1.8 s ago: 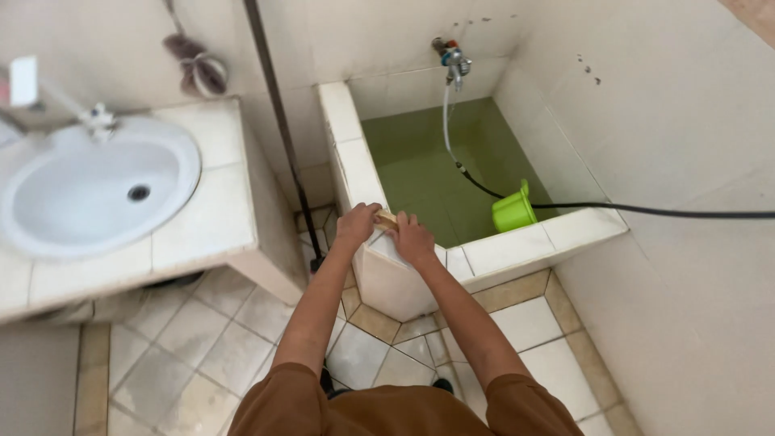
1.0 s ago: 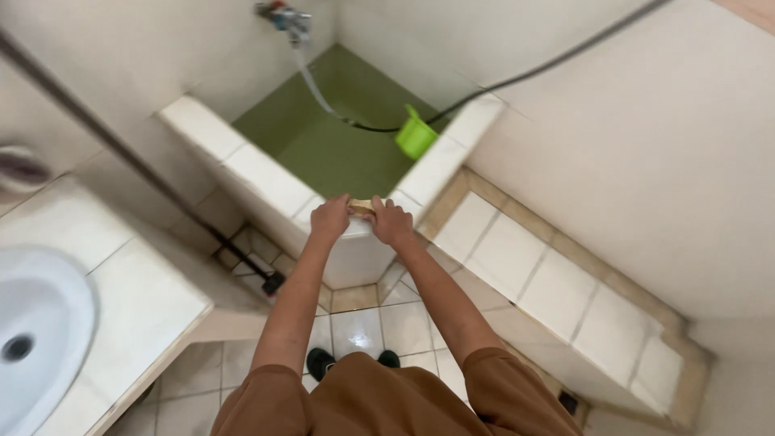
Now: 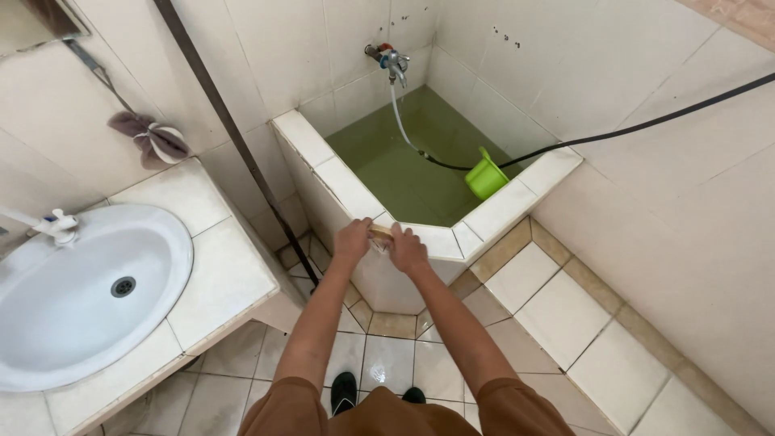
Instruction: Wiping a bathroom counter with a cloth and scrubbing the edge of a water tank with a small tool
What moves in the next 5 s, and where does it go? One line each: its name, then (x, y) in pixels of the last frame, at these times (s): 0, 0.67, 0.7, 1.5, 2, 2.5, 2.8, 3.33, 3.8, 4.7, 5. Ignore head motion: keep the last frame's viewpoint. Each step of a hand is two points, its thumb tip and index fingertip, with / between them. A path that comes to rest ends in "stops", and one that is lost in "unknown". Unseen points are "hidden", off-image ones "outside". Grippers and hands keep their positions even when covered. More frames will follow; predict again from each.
small wooden scrub brush: (381, 233) (439, 232) (434, 232) (427, 239) (409, 235) (385, 233) (444, 242) (390, 233) (362, 212) (379, 207) (350, 183)
left hand: (367, 236)/(372, 226) (424, 235)/(428, 227) (419, 235)/(424, 226) (410, 240)/(417, 232) (391, 237)/(399, 227) (368, 235)/(374, 226) (427, 243)/(434, 233) (373, 238)/(380, 227) (346, 214)/(355, 201) (365, 203)/(377, 197) (337, 183)/(346, 176)
right hand: (385, 240)/(393, 230) (441, 239)/(452, 236) (436, 239)/(448, 235) (428, 243)/(438, 240) (412, 239)/(422, 237) (388, 239)/(398, 236) (447, 246)/(458, 247) (393, 240)/(403, 235) (363, 218)/(376, 215) (375, 212)/(391, 216) (348, 184)/(361, 187)

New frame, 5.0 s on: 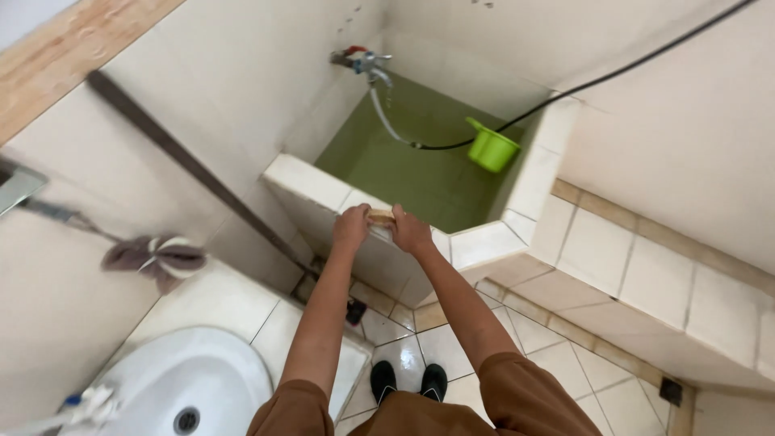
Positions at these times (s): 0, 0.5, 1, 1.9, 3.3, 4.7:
small wooden scrub brush: (381, 217) (413, 225) (388, 228) (475, 246) (524, 200) (551, 147)
left hand: (366, 221)/(371, 210) (400, 229)/(402, 218) (375, 236)/(375, 227) (458, 248)/(461, 238) (522, 209)/(507, 208) (547, 156)/(535, 158)
right hand: (385, 221)/(396, 217) (413, 231)/(424, 224) (390, 234)/(400, 226) (478, 251)/(487, 247) (530, 199)/(529, 191) (564, 144)/(560, 138)

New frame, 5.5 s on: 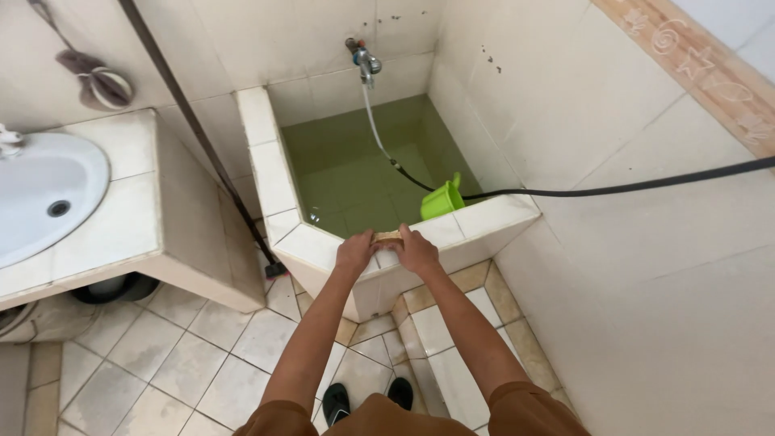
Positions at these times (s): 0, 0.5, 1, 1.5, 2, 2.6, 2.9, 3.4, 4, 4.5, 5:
small wooden scrub brush: (387, 239) (449, 223) (395, 235) (453, 221) (385, 242) (465, 229) (418, 232) (414, 233) (424, 231) (389, 238) (441, 235)
left hand: (380, 246)/(372, 239) (440, 231)/(433, 224) (389, 243)/(381, 235) (445, 226)/(438, 219) (381, 254)/(373, 242) (455, 236)/(449, 225) (410, 241)/(404, 229) (406, 239)/(401, 227) (418, 239)/(412, 227) (383, 245)/(375, 234) (432, 242)/(427, 232)
right hand: (394, 243)/(400, 234) (451, 224)/(461, 219) (402, 238)/(407, 224) (460, 220)/(465, 215) (393, 247)/(398, 237) (471, 230)/(477, 224) (425, 235)/(430, 226) (422, 238)/(430, 229) (432, 234)/(439, 227) (394, 244)/(402, 235) (447, 238)/(454, 232)

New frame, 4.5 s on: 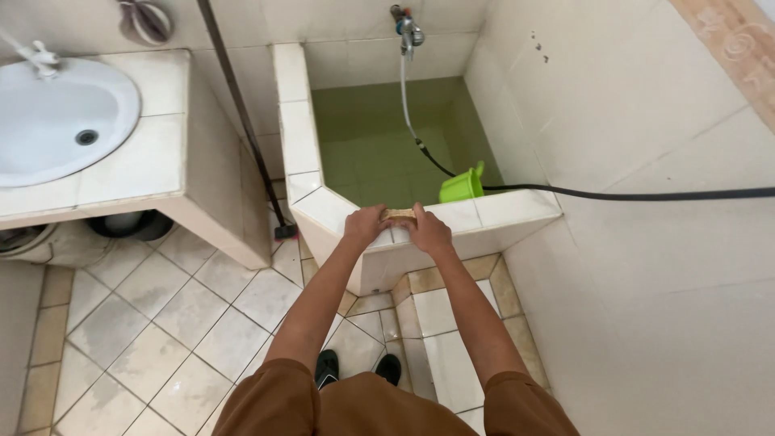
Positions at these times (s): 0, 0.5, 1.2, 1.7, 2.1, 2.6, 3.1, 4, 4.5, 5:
small wooden scrub brush: (400, 216) (453, 221) (386, 216) (415, 218) (333, 193) (393, 223) (343, 195) (351, 207) (373, 214) (312, 188)
left hand: (393, 222)/(386, 211) (442, 227)/(438, 216) (376, 222)/(374, 211) (405, 224)/(405, 212) (324, 196)/(328, 185) (385, 224)/(389, 216) (336, 198)/(341, 185) (340, 206)/(347, 198) (361, 210)/(360, 209) (303, 182)/(306, 180)
right hand: (404, 222)/(413, 214) (458, 224)/(466, 219) (393, 224)/(401, 219) (423, 224)/(429, 219) (329, 198)/(344, 197) (391, 224)/(405, 226) (342, 200)/(357, 199) (349, 211)/(363, 213) (372, 218)/(383, 219) (307, 191)/(319, 195)

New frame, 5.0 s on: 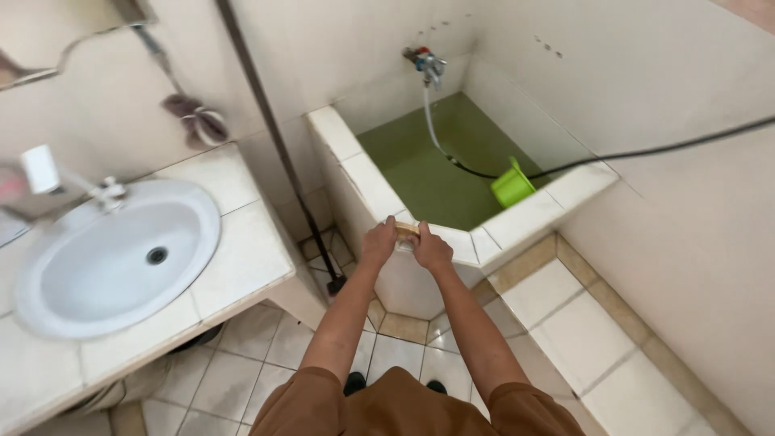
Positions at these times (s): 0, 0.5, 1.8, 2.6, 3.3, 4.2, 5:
small wooden scrub brush: (407, 230) (460, 243) (426, 229) (472, 236) (414, 227) (400, 226) (446, 230)
left hand: (393, 228)/(392, 226) (445, 239)/(446, 237) (413, 231)/(413, 223) (461, 237)/(457, 233) (400, 228)/(397, 225) (388, 226)/(385, 224) (431, 231)/(427, 229)
right hand: (410, 234)/(418, 234) (462, 244)/(471, 244) (428, 231)/(438, 227) (474, 238)/(484, 238) (416, 230)/(425, 229) (403, 230)/(412, 225) (448, 234)/(457, 232)

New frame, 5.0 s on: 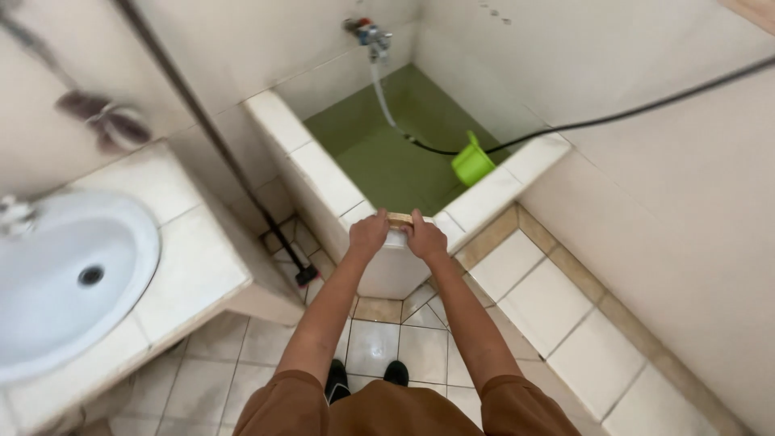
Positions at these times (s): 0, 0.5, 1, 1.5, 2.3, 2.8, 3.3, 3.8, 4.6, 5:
small wooden scrub brush: (400, 219) (404, 218) (369, 207) (342, 190) (328, 173) (290, 144) (291, 156) (286, 152) (286, 144) (297, 140)
left hand: (385, 221)/(382, 219) (392, 219)/(387, 215) (357, 205)/(354, 201) (333, 186)/(332, 184) (318, 167)/(322, 164) (277, 144)/(278, 141) (278, 154)/(281, 151) (274, 153)/(276, 150) (276, 144)/(277, 144) (288, 137)/(293, 128)
right hand: (402, 225)/(411, 221) (405, 224)/(415, 221) (369, 211)/(384, 206) (337, 190)/(352, 195) (327, 175)/(343, 176) (288, 146)/(303, 144) (291, 159)/(306, 156) (285, 153)/(299, 152) (282, 145)/(297, 147) (291, 141)/(308, 149)

